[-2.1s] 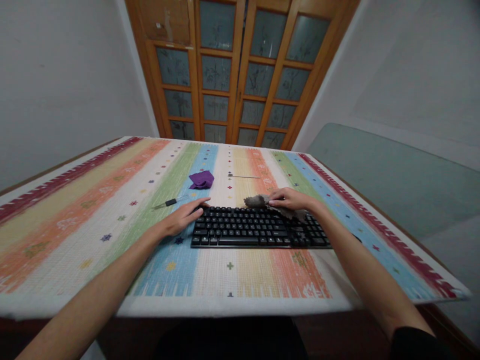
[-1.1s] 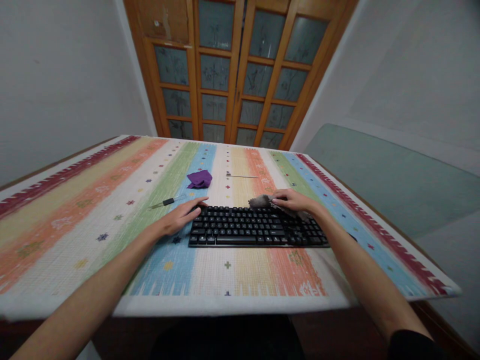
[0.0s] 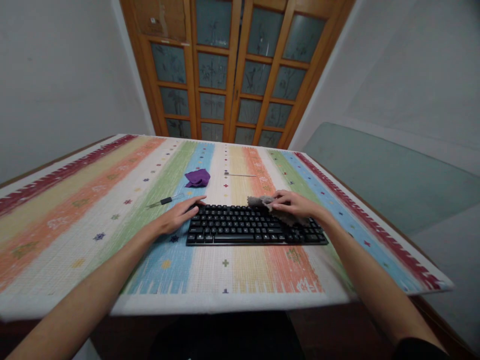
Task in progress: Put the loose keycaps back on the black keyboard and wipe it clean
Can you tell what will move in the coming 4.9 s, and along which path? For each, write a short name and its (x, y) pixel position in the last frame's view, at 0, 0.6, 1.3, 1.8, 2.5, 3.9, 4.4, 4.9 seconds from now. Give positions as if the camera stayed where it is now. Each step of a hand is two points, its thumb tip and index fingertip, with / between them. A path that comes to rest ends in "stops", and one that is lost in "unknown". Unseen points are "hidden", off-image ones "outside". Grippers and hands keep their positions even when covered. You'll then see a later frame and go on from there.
gray cleaning cloth: (261, 202) (261, 204) (256, 208) (259, 205) (263, 209) (248, 204) (245, 207) (240, 208)
right hand: (272, 208)/(270, 211) (267, 213)/(263, 208) (262, 213)/(264, 212) (266, 205)/(267, 206) (270, 213)/(272, 212) (254, 206)/(254, 206) (255, 210)/(254, 211) (247, 212)/(248, 210)

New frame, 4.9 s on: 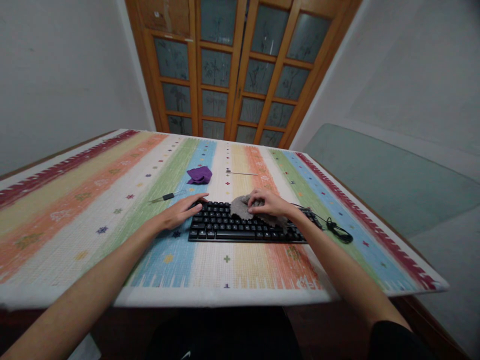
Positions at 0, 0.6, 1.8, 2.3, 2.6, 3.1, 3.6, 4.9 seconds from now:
gray cleaning cloth: (241, 206) (241, 206) (233, 202) (230, 206) (230, 199) (223, 206) stops
right hand: (248, 209)/(249, 208) (248, 209)/(250, 209) (239, 202)/(240, 203) (238, 208)/(238, 208) (237, 199)/(238, 200) (234, 208)/(231, 209) (231, 205)/(224, 196) (235, 212)/(229, 216)

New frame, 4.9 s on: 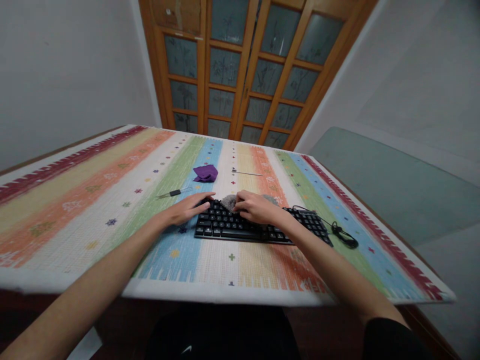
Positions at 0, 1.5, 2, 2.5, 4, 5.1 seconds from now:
gray cleaning cloth: (229, 202) (218, 201) (219, 201) (213, 201) (204, 201) (206, 203)
left hand: (209, 205)/(216, 195) (210, 203)/(216, 194) (209, 201)/(216, 193) (208, 199)/(215, 190) (202, 191)/(211, 184) (203, 193)/(213, 184)
right hand: (240, 211)/(234, 214) (226, 210)/(220, 212) (227, 206)/(224, 209) (221, 210)/(218, 213) (208, 209)/(205, 211) (211, 213)/(208, 218)

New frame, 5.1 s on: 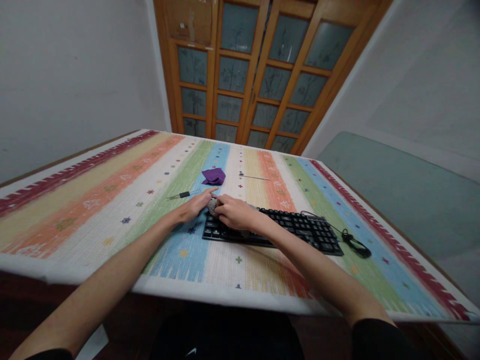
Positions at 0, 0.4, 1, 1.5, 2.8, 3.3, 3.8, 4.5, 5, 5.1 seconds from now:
gray cleaning cloth: (214, 205) (218, 205) (221, 206) (226, 206) (237, 208) (238, 208) (242, 208) (247, 210) (250, 211) (252, 211)
right hand: (218, 215)/(216, 220) (226, 215)/(219, 217) (229, 215)/(220, 217) (235, 216)/(226, 219) (246, 218)/(236, 220) (248, 217)/(238, 217) (251, 219)/(243, 221) (256, 220)/(249, 223) (260, 218)/(255, 223) (262, 218)/(254, 223)

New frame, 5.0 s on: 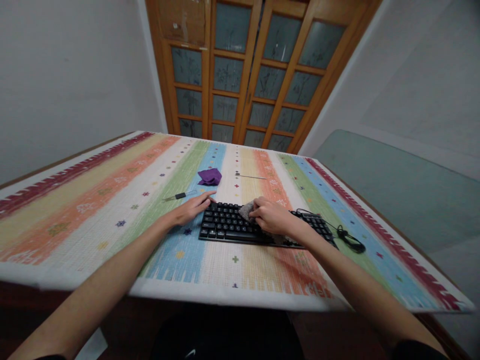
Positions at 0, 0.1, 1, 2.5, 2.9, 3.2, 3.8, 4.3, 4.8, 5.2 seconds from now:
gray cleaning cloth: (247, 210) (248, 210) (254, 210) (266, 212) (269, 206) (269, 211) (274, 213) (277, 211) (282, 214) (288, 216)
right hand: (256, 217)/(251, 222) (258, 217)/(250, 222) (263, 222)/(253, 223) (277, 221)/(263, 222) (279, 215)/(265, 213) (280, 221)/(264, 222) (286, 224)/(270, 224) (287, 219)/(273, 216) (292, 225)/(277, 224) (298, 226)/(284, 224)

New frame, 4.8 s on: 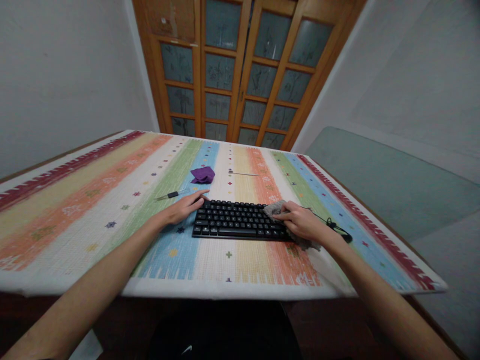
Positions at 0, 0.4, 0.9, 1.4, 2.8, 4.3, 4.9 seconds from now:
gray cleaning cloth: (275, 209) (280, 211) (276, 210) (284, 215) (203, 208) (226, 205) (230, 211)
right hand: (284, 220)/(270, 219) (289, 220)/(276, 219) (285, 216)/(272, 214) (294, 225)/(279, 225) (209, 218)/(203, 220) (234, 211)/(226, 212) (238, 221)/(230, 223)

